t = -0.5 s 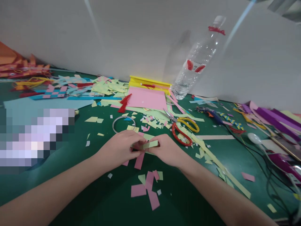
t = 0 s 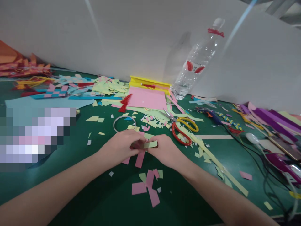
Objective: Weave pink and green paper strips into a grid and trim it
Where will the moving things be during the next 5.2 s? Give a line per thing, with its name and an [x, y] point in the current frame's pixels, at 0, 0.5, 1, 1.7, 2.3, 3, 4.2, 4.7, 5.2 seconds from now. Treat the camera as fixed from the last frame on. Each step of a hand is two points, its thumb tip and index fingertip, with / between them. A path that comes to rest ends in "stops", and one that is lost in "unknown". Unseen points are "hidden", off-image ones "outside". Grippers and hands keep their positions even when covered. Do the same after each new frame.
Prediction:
woven pink and green paper strips: [142, 146] [143, 145] [143, 146] [142, 149] [143, 144] [141, 144] [149, 138] [144, 146] [147, 147]
left hand: [139, 149]/[145, 145] [139, 150]/[145, 145] [139, 150]/[145, 146] [144, 143]/[142, 152] [141, 138]/[145, 140] [139, 137]/[141, 134] [139, 132]/[141, 130] [138, 136]/[142, 138] [143, 143]/[149, 143]
right hand: [144, 148]/[152, 154] [145, 148]/[149, 142] [156, 149]/[158, 143] [148, 149]/[152, 156] [158, 141]/[154, 145] [162, 135]/[158, 144] [160, 141]/[158, 142] [151, 167]/[147, 143] [153, 147]/[149, 146]

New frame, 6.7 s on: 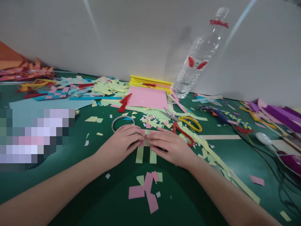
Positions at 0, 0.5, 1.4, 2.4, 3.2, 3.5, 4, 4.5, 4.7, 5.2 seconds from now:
thin roll of tape: [123, 124] [125, 119] [135, 121] [138, 125] [137, 131] [137, 131] [137, 131] [139, 134] [140, 134] [140, 137]
left hand: [141, 143]/[145, 142] [134, 133]/[140, 130] [138, 133]/[142, 126] [140, 140]/[145, 134] [144, 143]/[145, 146] [144, 142]/[146, 144] [144, 142]/[146, 143] [146, 147]/[146, 149] [146, 147]/[144, 151] [143, 151]/[143, 155]
right hand: [153, 148]/[148, 146] [154, 145]/[150, 144] [159, 139]/[152, 132] [153, 151]/[144, 131] [155, 148]/[143, 139] [155, 149]/[144, 140] [154, 147]/[145, 145] [154, 144]/[151, 141] [154, 148]/[149, 146] [152, 149]/[151, 151]

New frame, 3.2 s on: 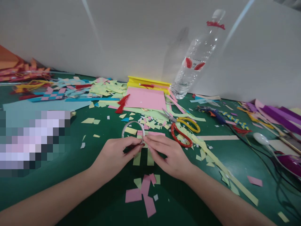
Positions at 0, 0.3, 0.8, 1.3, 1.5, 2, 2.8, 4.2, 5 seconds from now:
woven pink and green paper strips: [144, 148] [144, 148] [144, 148] [144, 148] [144, 148] [144, 148] [144, 148] [149, 141] [150, 141]
thin roll of tape: [133, 133] [134, 133] [134, 133] [136, 136] [137, 136] [136, 139] [129, 129] [128, 122] [128, 122]
left hand: [141, 145]/[143, 148] [141, 144]/[144, 145] [141, 144]/[143, 145] [144, 149]/[144, 151] [143, 149]/[142, 153] [141, 153]/[140, 157] [130, 136]/[129, 141] [145, 154]/[157, 151] [145, 153]/[156, 150]
right hand: [152, 150]/[141, 141] [152, 151]/[141, 142] [152, 149]/[142, 147] [152, 145]/[149, 143] [152, 150]/[146, 148] [150, 151]/[148, 153] [155, 153]/[150, 157] [159, 145]/[157, 123] [158, 146]/[156, 125]

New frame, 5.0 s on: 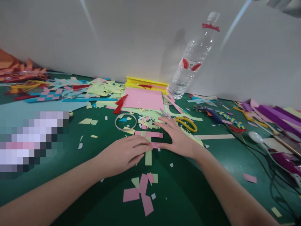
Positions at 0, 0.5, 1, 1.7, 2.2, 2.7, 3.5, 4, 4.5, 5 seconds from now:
right hand: [156, 145]/[153, 125] [154, 142]/[153, 125] [158, 134]/[156, 126] [157, 138]/[154, 140] [158, 138]/[155, 140] [157, 138]/[154, 138] [158, 138]/[161, 143] [160, 141]/[161, 142] [160, 142]/[155, 136] [160, 138]/[158, 139]

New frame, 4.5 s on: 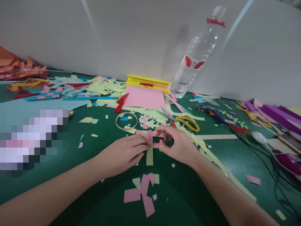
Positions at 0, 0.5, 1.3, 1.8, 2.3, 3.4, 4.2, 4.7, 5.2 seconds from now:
right hand: [162, 142]/[156, 135] [162, 138]/[159, 139] [157, 141]/[156, 141] [159, 137]/[155, 139] [160, 138]/[153, 137] [154, 144]/[154, 146] [156, 144]/[152, 145] [158, 147]/[153, 148] [161, 147]/[152, 149]

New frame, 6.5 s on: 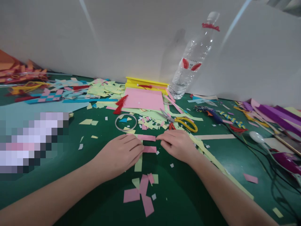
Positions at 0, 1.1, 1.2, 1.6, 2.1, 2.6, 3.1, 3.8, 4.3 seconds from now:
woven pink and green paper strips: [141, 144] [131, 157] stops
thin roll of tape: [126, 122] [126, 122] [127, 122] [132, 125] [133, 128] [134, 131] [132, 130] [136, 130] [137, 129]
left hand: [142, 153]/[144, 149] [126, 131]/[127, 130] [126, 131]/[126, 131] [134, 136]/[135, 136] [135, 139]/[137, 138] [138, 140]/[139, 141] [137, 142]/[137, 146] [135, 142]/[136, 146] [135, 142]/[137, 146]
right hand: [163, 138]/[156, 140] [162, 138]/[156, 141] [160, 140]/[153, 139] [142, 167]/[138, 132] [145, 164]/[138, 140] [150, 151]/[140, 137] [143, 141]/[142, 142] [142, 144]/[140, 146] [144, 147]/[141, 149]

